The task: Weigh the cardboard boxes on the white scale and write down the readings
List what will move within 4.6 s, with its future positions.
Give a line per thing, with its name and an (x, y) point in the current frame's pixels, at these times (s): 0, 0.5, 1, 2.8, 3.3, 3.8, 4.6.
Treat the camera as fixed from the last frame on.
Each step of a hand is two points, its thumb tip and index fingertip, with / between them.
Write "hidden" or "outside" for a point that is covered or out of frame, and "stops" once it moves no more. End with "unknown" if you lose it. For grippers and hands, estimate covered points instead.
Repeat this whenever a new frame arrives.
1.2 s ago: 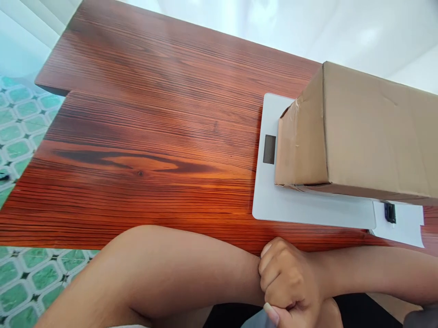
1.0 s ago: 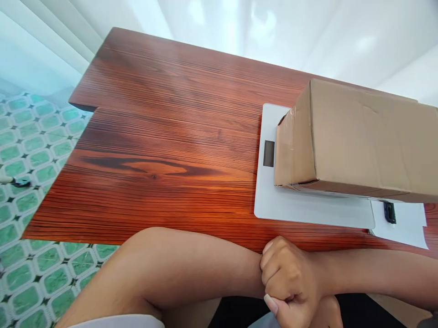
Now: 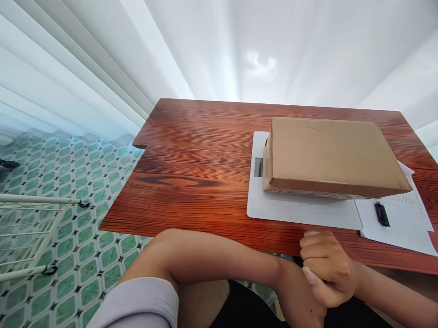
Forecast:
brown cardboard box: (328, 158) (328, 158) (328, 158) (328, 160) (324, 160) (298, 146) (210, 142)
left hand: (267, 237)/(274, 244) (309, 300)/(299, 296) (376, 310)/(346, 296) (271, 162)/(270, 142) (266, 158)/(271, 139) (230, 149)/(240, 130) (133, 154)/(151, 133)
right hand: (305, 266)/(330, 285) (335, 246)/(371, 274) (436, 206)/outside (385, 172)/(376, 150) (379, 169)/(369, 147) (357, 151)/(346, 127) (258, 141)/(257, 117)

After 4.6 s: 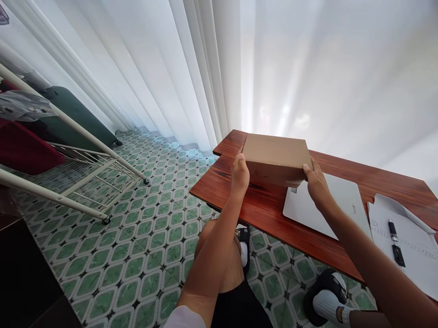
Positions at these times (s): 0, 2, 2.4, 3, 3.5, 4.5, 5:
brown cardboard box: (276, 159) (264, 166) (263, 167) (257, 164) stops
black and silver pen: (395, 240) (395, 240) (395, 240) (395, 240) (395, 240) (380, 241) (403, 231)
left hand: (240, 154)/(245, 147) (237, 165)/(234, 154) (233, 163)/(230, 143) (281, 183)/(294, 178) (360, 231)/(377, 234) (427, 316)/(433, 313) (422, 304)/(424, 304)
right hand: (305, 164)/(304, 153) (287, 172)/(289, 163) (291, 171)/(292, 160) (341, 189)/(338, 199) (401, 214)/(404, 228) (392, 230)/(380, 228) (406, 227)/(402, 227)

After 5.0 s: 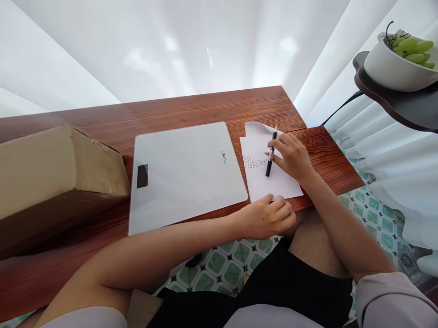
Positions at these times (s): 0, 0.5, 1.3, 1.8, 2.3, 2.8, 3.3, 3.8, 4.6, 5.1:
black and silver pen: (272, 153) (294, 158) (290, 158) (289, 157) (291, 156) (291, 157) (295, 159) (281, 161) (270, 167) (270, 167)
left hand: (284, 217)/(288, 212) (283, 216)/(285, 213) (282, 217)/(285, 213) (282, 215)/(285, 213) (282, 215)/(284, 213) (282, 215)/(283, 214) (282, 216)/(282, 215) (281, 216)/(284, 213) (287, 219)/(287, 214) (271, 227)/(269, 219)
right hand: (270, 151)/(269, 150) (262, 156)/(274, 164) (260, 157)/(271, 166) (261, 157)/(271, 166) (264, 156)/(273, 166) (262, 155)/(272, 165) (266, 153)/(275, 164) (281, 147)/(272, 145) (278, 147)/(264, 145) (258, 148)/(253, 153)

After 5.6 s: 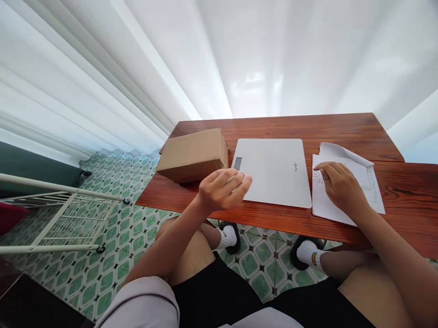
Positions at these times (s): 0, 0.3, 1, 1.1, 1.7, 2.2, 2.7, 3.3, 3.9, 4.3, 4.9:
brown cardboard box: (194, 155) (194, 155) (194, 155) (194, 155) (194, 156) (195, 157) (195, 156) (189, 152) (210, 140) (235, 139) (270, 147)
left hand: (243, 181)/(251, 179) (184, 172)/(196, 161) (151, 169)/(143, 156) (151, 167)/(145, 155) (160, 160)/(159, 153) (166, 164)/(163, 155) (165, 164)/(162, 155) (160, 167)/(154, 153) (174, 160)/(171, 141) (195, 163)/(195, 141) (224, 173)/(226, 149)
right hand: (322, 172)/(314, 171) (313, 172)/(305, 169) (252, 159)/(247, 150) (239, 155)/(237, 145) (214, 146)/(222, 141) (213, 149)/(215, 141) (215, 150)/(216, 141) (208, 152)/(212, 140) (239, 147)/(241, 130) unknown

